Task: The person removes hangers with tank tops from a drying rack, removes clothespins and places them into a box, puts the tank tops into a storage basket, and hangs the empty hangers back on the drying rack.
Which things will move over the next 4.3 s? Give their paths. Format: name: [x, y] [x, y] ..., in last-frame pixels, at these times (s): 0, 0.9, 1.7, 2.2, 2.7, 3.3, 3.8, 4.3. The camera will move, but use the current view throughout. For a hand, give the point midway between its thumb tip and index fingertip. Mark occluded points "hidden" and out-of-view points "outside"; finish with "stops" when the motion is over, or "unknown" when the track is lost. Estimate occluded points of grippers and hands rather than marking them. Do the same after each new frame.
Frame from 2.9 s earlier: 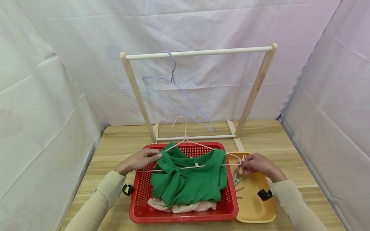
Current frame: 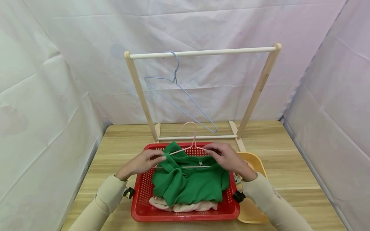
pink wire hanger: [195, 156] [203, 158] [206, 157] [208, 156] [210, 154] [211, 153] [201, 150] [193, 146]
left hand: [164, 162] [162, 163] [156, 163] [153, 163] [152, 163] [150, 164] [153, 165] [154, 169]
right hand: [204, 152] [214, 157] [218, 156] [220, 155] [222, 154] [224, 152] [215, 151] [208, 145]

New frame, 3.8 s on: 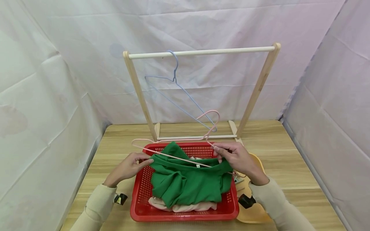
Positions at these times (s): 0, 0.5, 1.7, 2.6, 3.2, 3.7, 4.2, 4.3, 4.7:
pink wire hanger: [201, 150] [192, 146] [216, 124] [239, 109] [243, 110] [241, 107] [239, 105] [239, 105] [236, 101]
left hand: [153, 165] [153, 169] [152, 168] [139, 154] [144, 157] stops
right hand: [214, 151] [207, 144] [233, 128] [257, 118] [260, 116] [256, 111] [250, 109] [249, 107] [245, 103]

